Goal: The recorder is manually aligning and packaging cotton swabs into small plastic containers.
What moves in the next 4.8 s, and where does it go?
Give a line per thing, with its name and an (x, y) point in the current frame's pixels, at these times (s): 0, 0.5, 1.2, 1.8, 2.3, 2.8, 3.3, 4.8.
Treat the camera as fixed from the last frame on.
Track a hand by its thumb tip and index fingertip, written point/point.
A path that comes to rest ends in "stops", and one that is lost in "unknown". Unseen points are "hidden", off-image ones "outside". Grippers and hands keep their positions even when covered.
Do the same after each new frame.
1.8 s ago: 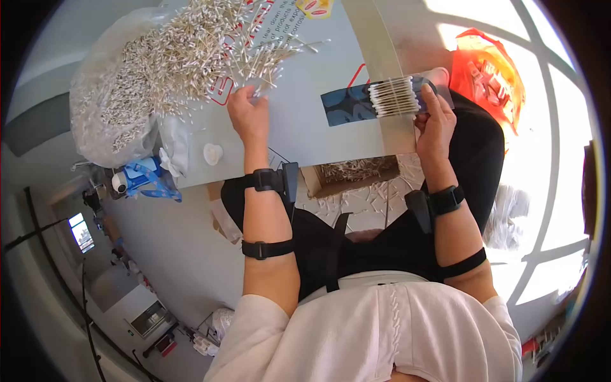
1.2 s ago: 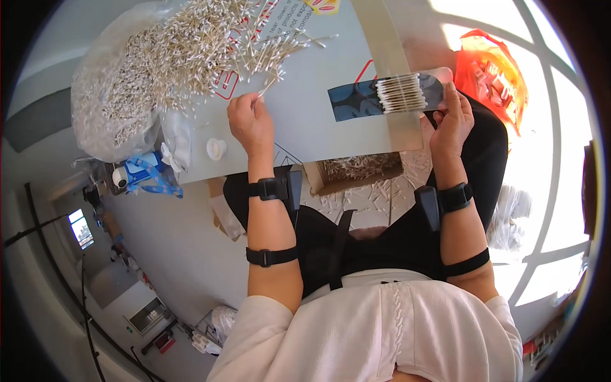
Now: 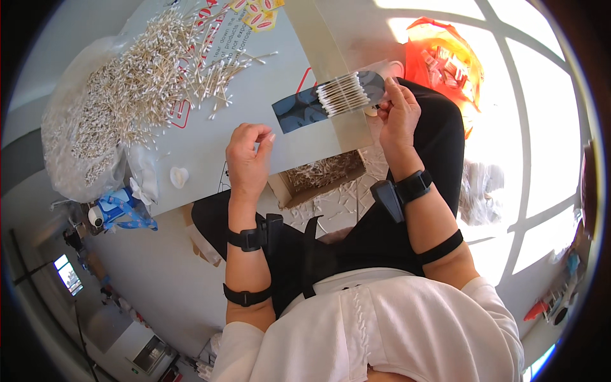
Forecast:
yellow paper label: hidden hidden (240, 32) (336, 137) (323, 102) (327, 100) (315, 93) (343, 96)
left hand: (271, 137)/(266, 132) (251, 41)/(244, 44) (245, 39)/(236, 36) (337, 140)/(333, 140) (314, 97)/(308, 103) (318, 92)/(313, 98) (309, 89)/(303, 94) (346, 117)/(301, 87)
right hand: (389, 78)/(386, 85) (379, 84)/(379, 96) (388, 82)/(389, 85) (341, 136)/(351, 134) (364, 83)/(366, 90) (352, 86)/(352, 81) (351, 86)/(352, 81) (362, 80)/(357, 85)

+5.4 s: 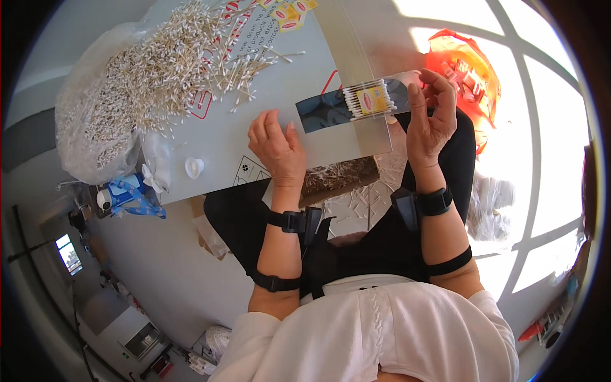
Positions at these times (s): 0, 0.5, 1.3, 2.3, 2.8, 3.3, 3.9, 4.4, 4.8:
bunch of wooden cotton swabs: hidden (257, 95) (289, 117) (292, 123) (287, 124) (285, 124) (290, 132) (298, 128) (300, 126)
left hand: (294, 125)/(272, 106) (257, 112)/(249, 105) (292, 133)/(279, 113) (284, 105)/(280, 103) (256, 125)/(254, 116) (273, 127)/(268, 123) (294, 146)/(287, 141) (284, 119)/(274, 118) (280, 94)/(274, 97)
right hand: (406, 85)/(413, 81) (311, 127)/(313, 124) (310, 120)/(308, 115) (310, 129)/(312, 129) (312, 131)/(310, 124) (305, 120)/(293, 107) (311, 140)/(310, 134) (317, 139)/(325, 130) (316, 129)/(324, 125)

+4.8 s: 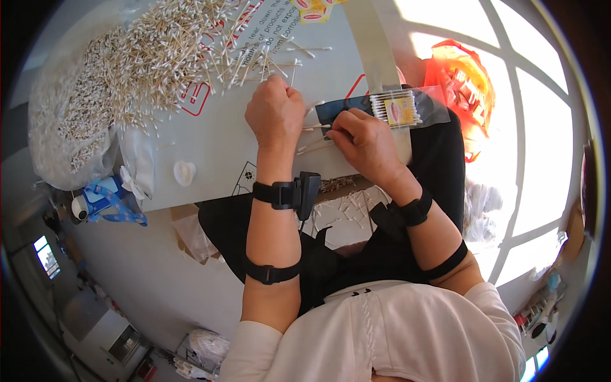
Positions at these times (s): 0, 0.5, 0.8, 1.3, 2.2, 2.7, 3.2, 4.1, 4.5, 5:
bunch of wooden cotton swabs: (315, 130) (313, 131) (310, 130) (299, 121) (297, 105) (291, 104) (291, 104) (309, 98) (311, 95) (297, 103)
left hand: (290, 92)/(283, 95) (297, 46)/(300, 37) (302, 70)/(301, 63) (272, 88)/(254, 83) (275, 102)/(273, 94) (262, 95)/(263, 86) (262, 82)/(261, 77) (321, 112)/(294, 73) (325, 111)/(298, 71) (258, 128)/(241, 105)
right hand: (332, 134)/(342, 131) (331, 134)/(340, 132) (335, 132)/(342, 131) (327, 107)/(332, 92) (326, 83)/(328, 77) (300, 86)/(302, 78) (307, 83)/(310, 79) (322, 92)/(325, 86) (316, 77)/(322, 76) (342, 104)/(337, 83)

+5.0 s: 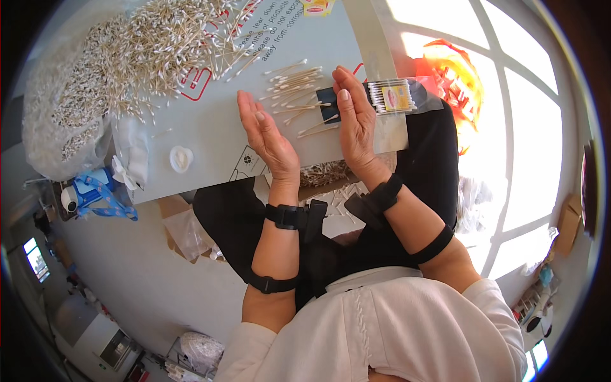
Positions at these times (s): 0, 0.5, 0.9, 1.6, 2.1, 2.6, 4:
bunch of wooden cotton swabs: (296, 92) (296, 92) (296, 92) (300, 85) (305, 85) (305, 87) (312, 100)
left hand: (259, 110)/(241, 91) (245, 88)/(230, 74) (264, 107)/(253, 101) (275, 67)/(268, 52) (295, 104)/(290, 84) (301, 107)/(299, 101) (296, 125)/(296, 114)
right hand: (341, 90)/(336, 71) (343, 66)/(337, 51) (328, 62)/(326, 51) (320, 60)/(317, 45) (331, 106)/(326, 90) (323, 97)/(333, 91) (339, 103)/(340, 95)

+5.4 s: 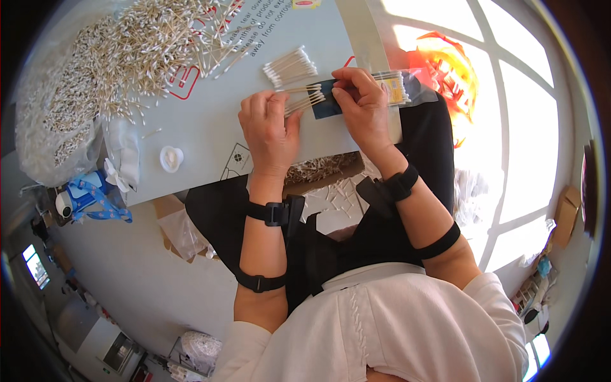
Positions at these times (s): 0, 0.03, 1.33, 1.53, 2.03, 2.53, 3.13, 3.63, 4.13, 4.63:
left hand: (300, 117)/(293, 100) (298, 113)/(290, 94) (300, 109)/(280, 79) (277, 95)/(264, 73) (276, 87)/(277, 79) (276, 88)/(278, 84) (304, 104)/(290, 72) unknown
right hand: (335, 91)/(335, 79) (334, 90)/(333, 78) (319, 70)/(317, 66) (317, 67)/(316, 62) (314, 73)/(315, 71) (312, 63)/(311, 64) (319, 74)/(319, 73) (321, 91)/(320, 86) (323, 88)/(324, 86) (320, 86)/(320, 79)

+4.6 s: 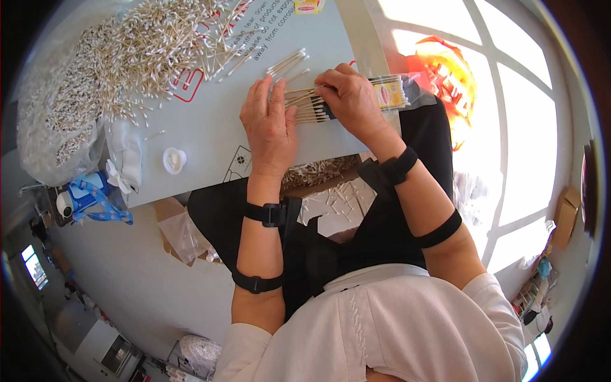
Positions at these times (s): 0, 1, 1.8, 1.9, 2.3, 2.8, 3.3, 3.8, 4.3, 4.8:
bunch of wooden cotton swabs: (305, 105) (305, 105) (306, 106) (306, 107) (305, 106) (308, 106) (310, 106) (310, 105) (318, 105) (307, 105)
left hand: (297, 109)/(290, 78) (280, 99)/(279, 90) (284, 105)/(285, 101) (282, 104)/(285, 99) (273, 96)/(262, 82) (273, 92)/(262, 80) (286, 90)/(279, 75) (264, 89)/(262, 72) (317, 112)/(293, 79) (297, 136)/(280, 110)
right hand: (321, 90)/(321, 83) (328, 80)/(330, 79) (324, 93)/(327, 92) (324, 92)/(327, 90) (329, 75)/(327, 62) (328, 72)/(323, 61) (336, 66)/(331, 54) (342, 61)/(330, 50) (358, 68)/(344, 56) (325, 104)/(325, 97)

